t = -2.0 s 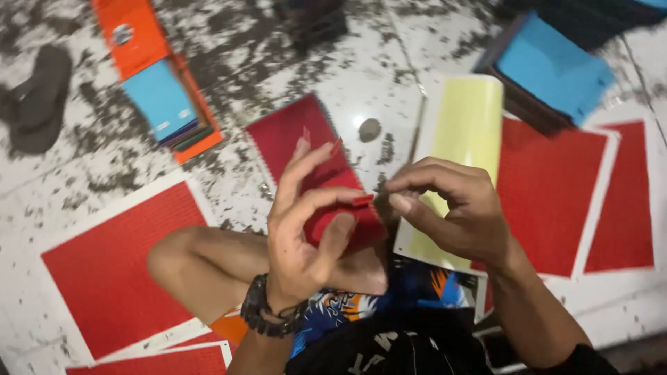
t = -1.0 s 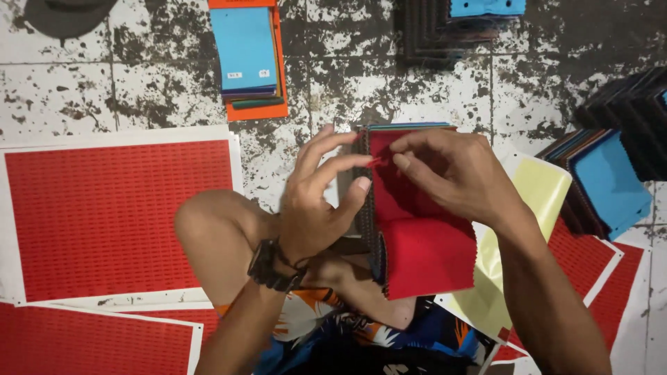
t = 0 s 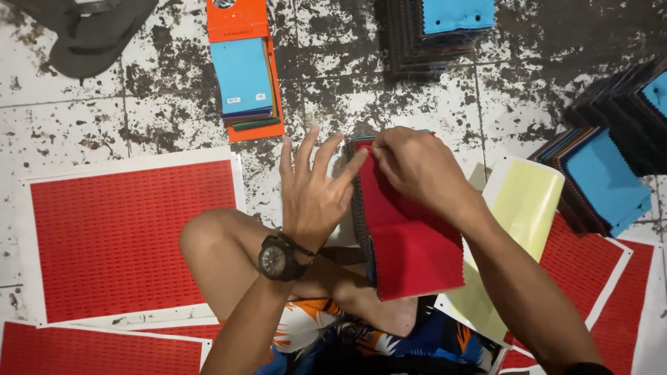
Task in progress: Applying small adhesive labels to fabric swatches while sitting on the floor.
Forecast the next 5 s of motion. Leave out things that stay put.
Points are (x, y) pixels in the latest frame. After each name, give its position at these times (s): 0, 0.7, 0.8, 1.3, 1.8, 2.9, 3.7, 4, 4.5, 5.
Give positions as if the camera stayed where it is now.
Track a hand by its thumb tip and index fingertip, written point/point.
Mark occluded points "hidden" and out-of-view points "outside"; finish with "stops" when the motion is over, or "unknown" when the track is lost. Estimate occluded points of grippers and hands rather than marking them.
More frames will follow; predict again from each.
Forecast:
small red adhesive label: hidden hidden (349, 148) (377, 157) (370, 147) hidden hidden hidden hidden hidden
small red adhesive label: hidden (337, 135) (330, 129) hidden hidden (363, 163) (374, 148) (374, 146) (371, 146) (368, 146)
left hand: (344, 173)/(362, 155) (334, 166)/(327, 129) (330, 171)/(320, 127) (349, 173)/(349, 134) (334, 163)/(360, 152) (329, 166)/(327, 123) (331, 167)/(361, 152) (341, 160)/(367, 152) (320, 158)/(325, 127) (322, 161)/(324, 133)
right hand: (380, 155)/(378, 151) (386, 153)/(389, 156) (384, 175)/(386, 175) (387, 159)/(382, 159) (386, 149)/(384, 147) (385, 173)/(378, 157) (389, 151)/(386, 154) (393, 153)/(395, 146) (385, 144)/(386, 144) (388, 146)/(387, 137)

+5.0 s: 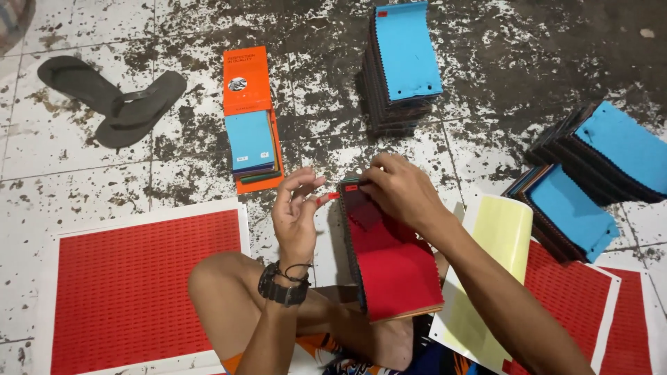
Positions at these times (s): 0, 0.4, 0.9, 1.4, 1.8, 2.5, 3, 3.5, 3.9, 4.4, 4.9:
small red adhesive label: (332, 196) (332, 195) (355, 199) (342, 200) (353, 196) (354, 187) hidden hidden hidden hidden hidden
small red adhesive label: hidden hidden (336, 205) hidden hidden hidden hidden (352, 203) (356, 205) (355, 189) (355, 189)
left hand: (313, 199)/(313, 177) (313, 201)/(312, 181) (331, 203)/(330, 182) (330, 206)/(327, 186) (339, 202)/(335, 183) (333, 199)/(354, 189) (322, 196)/(327, 174) (354, 194)/(345, 156) (357, 200)/(344, 162) (326, 200)/(336, 195) (336, 200)/(351, 191)
right hand: (367, 187)/(366, 180) (368, 189)/(373, 194) (366, 205)/(361, 201) (361, 194)/(359, 191) (365, 199)/(363, 199) (364, 192)/(368, 191) (365, 184)/(368, 187) (358, 209)/(352, 209) (363, 209)/(361, 212) (363, 193)/(360, 193) (360, 191)/(361, 194)

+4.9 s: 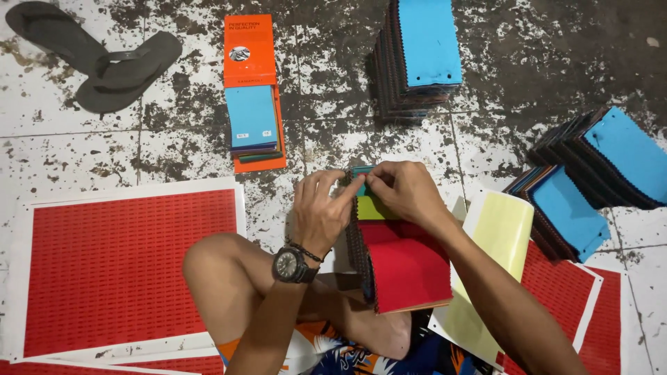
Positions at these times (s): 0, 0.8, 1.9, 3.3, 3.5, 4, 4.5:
multicolored fabric swatch book: (399, 240) (397, 238) (399, 239) (412, 235) stops
red label sheet with yellow backing: (523, 279) (523, 279) (523, 279) (545, 297) (546, 295) (557, 293) (557, 293)
left hand: (342, 187)/(359, 179) (341, 185)/(353, 169) (341, 198)/(360, 187) (498, 358)/(528, 349) (498, 357)/(527, 350) (518, 342)/(531, 336) (542, 359)/(550, 348)
right hand: (369, 180)/(369, 182) (384, 187)/(392, 190) (417, 278)/(408, 266) (498, 359)/(510, 358) (500, 361)/(508, 360) (539, 359)/(546, 359) (535, 371)/(533, 361)

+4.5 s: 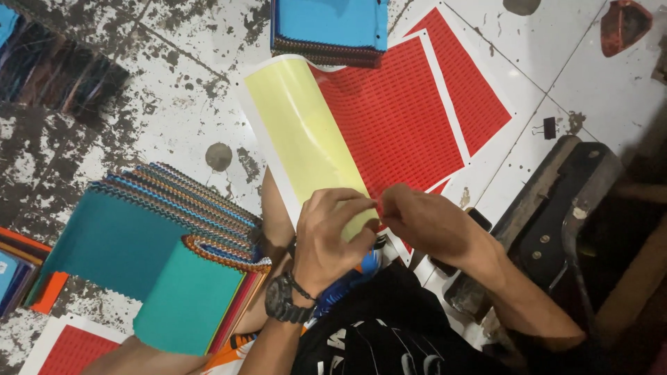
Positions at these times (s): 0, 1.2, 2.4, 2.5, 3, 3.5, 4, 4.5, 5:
red label sheet with yellow backing: (354, 138) (354, 138) (346, 144) (343, 143) (374, 124) (411, 110) (372, 185) (379, 186) (432, 128)
left hand: (375, 222)/(372, 208) (361, 233)/(379, 197) (304, 197)/(267, 176) (291, 191)/(248, 177) (311, 130)/(250, 100) (256, 148)/(216, 120) (238, 149)/(220, 106) (320, 184)/(303, 144) (322, 181)/(300, 150)
right hand: (389, 222)/(388, 209) (372, 234)/(381, 228) (345, 238)/(328, 165) (337, 228)/(331, 162) (372, 195)/(377, 136) (437, 179)/(440, 122) (390, 213)/(380, 158) (392, 177)/(380, 158) (405, 153)/(417, 131)

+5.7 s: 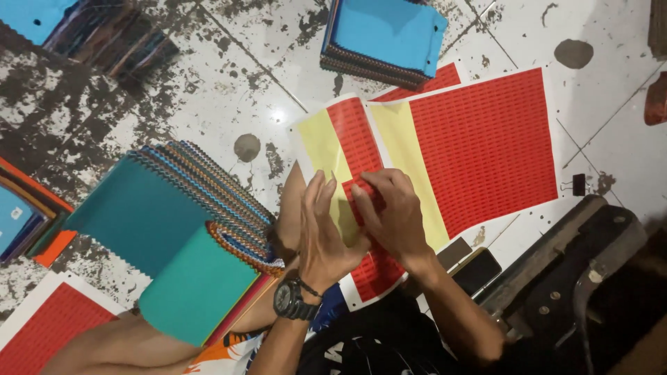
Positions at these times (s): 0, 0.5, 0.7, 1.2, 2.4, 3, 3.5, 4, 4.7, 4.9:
red label sheet with yellow backing: (360, 198) (352, 195) (351, 195) (352, 197) (354, 199) (355, 199) (358, 198) (364, 198) (374, 179) (374, 179)
small red adhesive label: hidden hidden hidden hidden hidden hidden hidden hidden (170, 284) outside
left hand: (364, 229)/(335, 181) (361, 203)/(333, 172) (360, 207)/(339, 176) (360, 209)/(339, 178) (350, 215)/(323, 175) (345, 205)/(318, 174) (354, 207)/(323, 176) (352, 219)/(328, 182) outside/(181, 304) outside/(25, 331)
right hand: (355, 192)/(361, 176) (346, 180)/(357, 171) (348, 181)/(354, 176) (347, 182)/(351, 181) (360, 192)/(354, 188) (344, 193)/(359, 179) (344, 192)/(354, 183) (341, 199)/(346, 201) (360, 274)/(323, 245) (271, 282)/(220, 247)

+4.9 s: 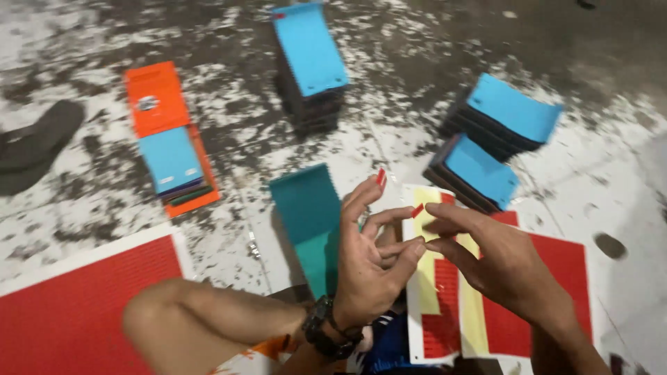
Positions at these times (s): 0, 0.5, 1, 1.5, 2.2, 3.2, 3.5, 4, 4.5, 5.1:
multicolored fabric swatch book: (311, 229) (311, 229) (311, 229) (311, 229) (323, 233) (325, 226) (325, 226) (325, 226) (326, 231) (319, 232)
small red adhesive label: (418, 210) (291, 186) (287, 181) (278, 181) (278, 183) hidden hidden hidden hidden hidden
small red adhesive label: (380, 177) (255, 144) hidden hidden hidden (285, 186) (286, 183) (278, 183) hidden hidden
left hand: (419, 243)/(385, 188) (245, 192)/(284, 187) (266, 201)/(265, 189) (266, 207)/(273, 191) (241, 202)/(248, 178) (270, 204)/(258, 164) (267, 199)/(256, 166) (249, 207)/(264, 193) (247, 200)/(271, 187) (238, 203)/(232, 172)
right hand: (435, 248)/(435, 208) (302, 188)/(300, 184) (298, 182)/(294, 184) (285, 182)/(284, 185) (294, 177)/(294, 178) (292, 185)/(291, 186) (297, 184)/(295, 186) (288, 182)/(290, 190) (297, 180)/(289, 166) (295, 210)/(287, 197)

